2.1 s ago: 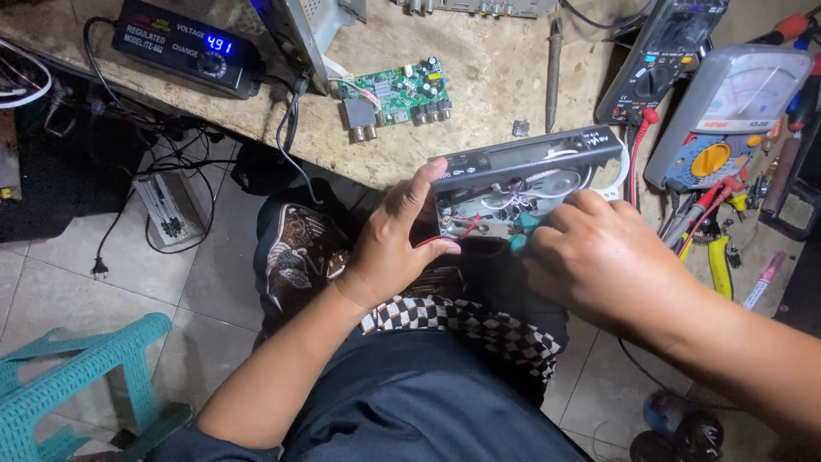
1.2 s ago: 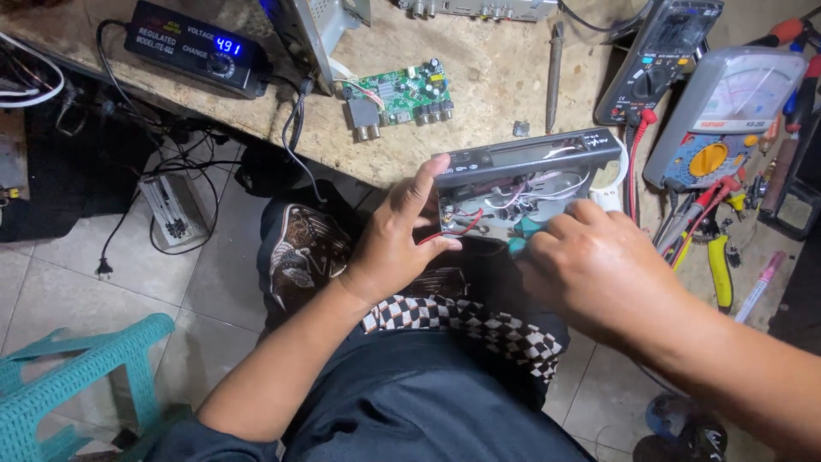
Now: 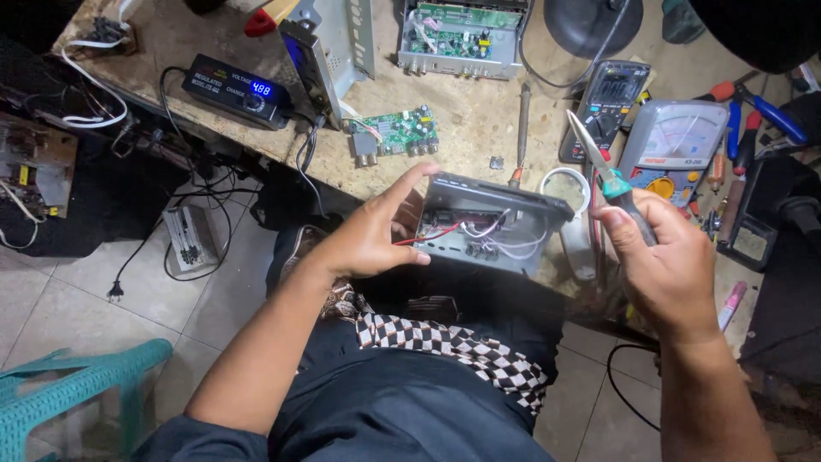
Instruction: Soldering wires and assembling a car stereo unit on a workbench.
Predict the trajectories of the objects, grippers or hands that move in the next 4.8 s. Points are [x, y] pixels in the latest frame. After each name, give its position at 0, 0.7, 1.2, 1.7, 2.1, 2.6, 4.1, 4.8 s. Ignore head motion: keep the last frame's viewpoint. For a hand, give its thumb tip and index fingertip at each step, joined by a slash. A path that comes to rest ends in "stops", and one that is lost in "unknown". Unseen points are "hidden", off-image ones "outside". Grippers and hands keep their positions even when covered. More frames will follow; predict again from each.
open gray metal stereo casing with wires: [490, 225] [478, 251] [422, 260] [445, 275] [443, 287] [450, 274] [446, 262] [458, 317]
needle-nose pliers with teal handles: [613, 184] [539, 237] [505, 198] [513, 196] stops
left hand: [425, 265]/[438, 164] [433, 211]/[443, 204] [380, 221]/[387, 217] [422, 246]/[428, 225] [427, 252]/[418, 210] [425, 244]/[414, 206] [405, 218]/[412, 199] [445, 247]/[457, 232]
right hand: [609, 212]/[601, 212] [516, 250]/[520, 271] [486, 228]/[513, 234] [439, 237]/[476, 226] [448, 248]/[462, 251] [459, 265]/[482, 262] [654, 303]/[673, 307] [520, 268]/[514, 239]

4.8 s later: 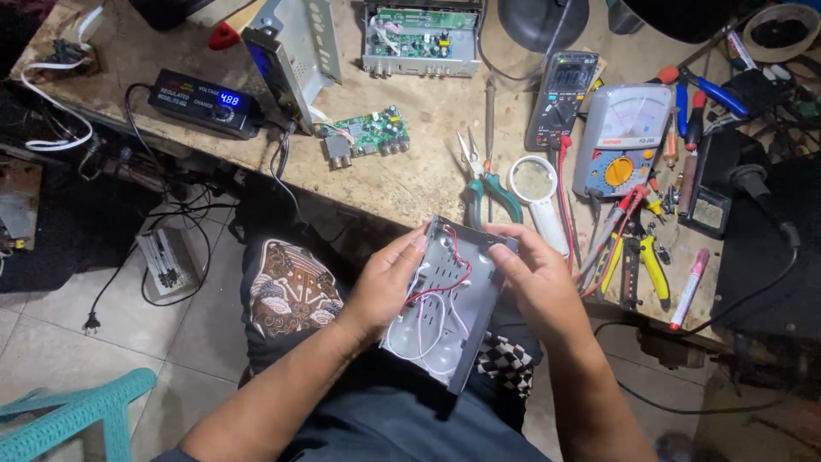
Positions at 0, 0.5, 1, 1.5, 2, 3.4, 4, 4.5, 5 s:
open gray metal stereo casing with wires: [444, 305] [391, 306] [395, 326] [451, 208] [463, 215] [456, 175] [452, 179] [461, 179] [463, 190]
needle-nose pliers with teal handles: [482, 184] [482, 184] [482, 184] [482, 184] [482, 184] [490, 304] [489, 310] [487, 296] [485, 313]
left hand: [425, 238]/[435, 224] [429, 265]/[411, 265] [442, 292]/[426, 283] [430, 273]/[355, 193] [414, 226]/[422, 198] [391, 176]/[409, 165] [395, 179]/[416, 168] [421, 157]/[417, 155] [411, 189]/[415, 164]
right hand: [498, 252]/[490, 226] [470, 248]/[453, 259] [454, 302]/[443, 298] [467, 287]/[467, 279] [443, 299]/[453, 290] [510, 316]/[501, 341] [510, 321]/[504, 349] [505, 308]/[490, 323] [496, 338]/[490, 334]

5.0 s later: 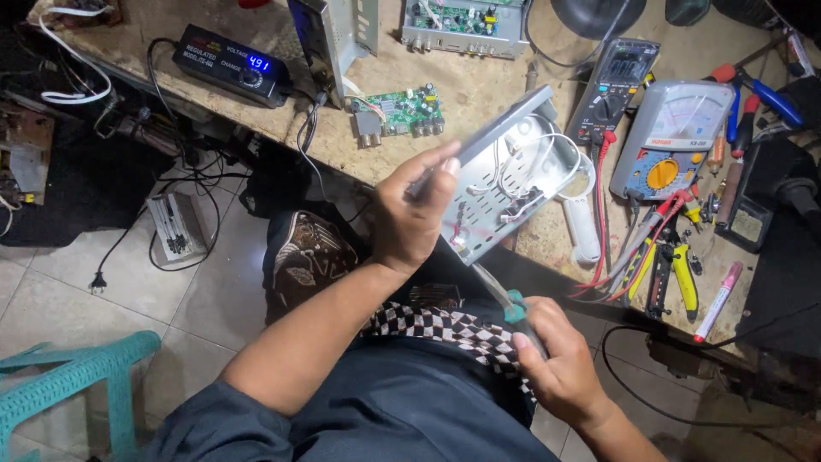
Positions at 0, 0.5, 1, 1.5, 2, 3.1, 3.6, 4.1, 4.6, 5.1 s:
open gray metal stereo casing with wires: [504, 176] [493, 170] [507, 169] [506, 168] [498, 169] [480, 163] [466, 172] [508, 184] [508, 190] [497, 181]
needle-nose pliers with teal handles: [512, 307] [506, 306] [503, 308] [519, 310] [510, 311] [538, 289] [660, 282] [664, 274] stops
left hand: [449, 171]/[454, 144] [427, 180]/[443, 154] [424, 165]/[442, 144] [429, 170]/[445, 147] [424, 169]/[436, 146] [419, 181]/[422, 155] [392, 178]/[405, 160] [439, 211]/[442, 175] [453, 245]/[439, 205] [446, 242]/[426, 201]
right hand: [520, 334]/[512, 328] [525, 334]/[508, 332] [533, 326]/[509, 355] [531, 328]/[527, 347] [529, 328]/[508, 355] [531, 320]/[549, 327] [638, 299]/[657, 308] [550, 279]/[545, 276] [538, 273]/[527, 270] [533, 269]/[528, 258]

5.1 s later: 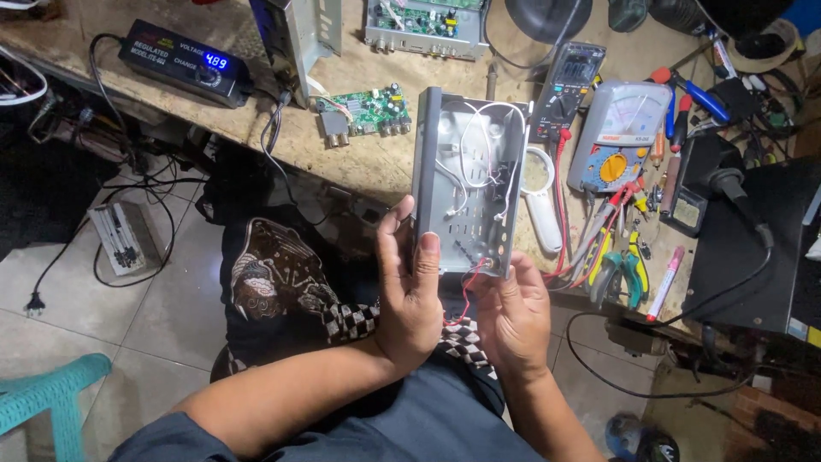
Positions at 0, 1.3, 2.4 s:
open gray metal stereo casing with wires: [471, 182] [461, 205] [459, 190]
left hand: [427, 243]/[404, 204] [443, 243]/[418, 202] [449, 255]/[454, 248]
right hand: [507, 266]/[502, 255] [477, 269]/[469, 268] [475, 253]/[465, 253]

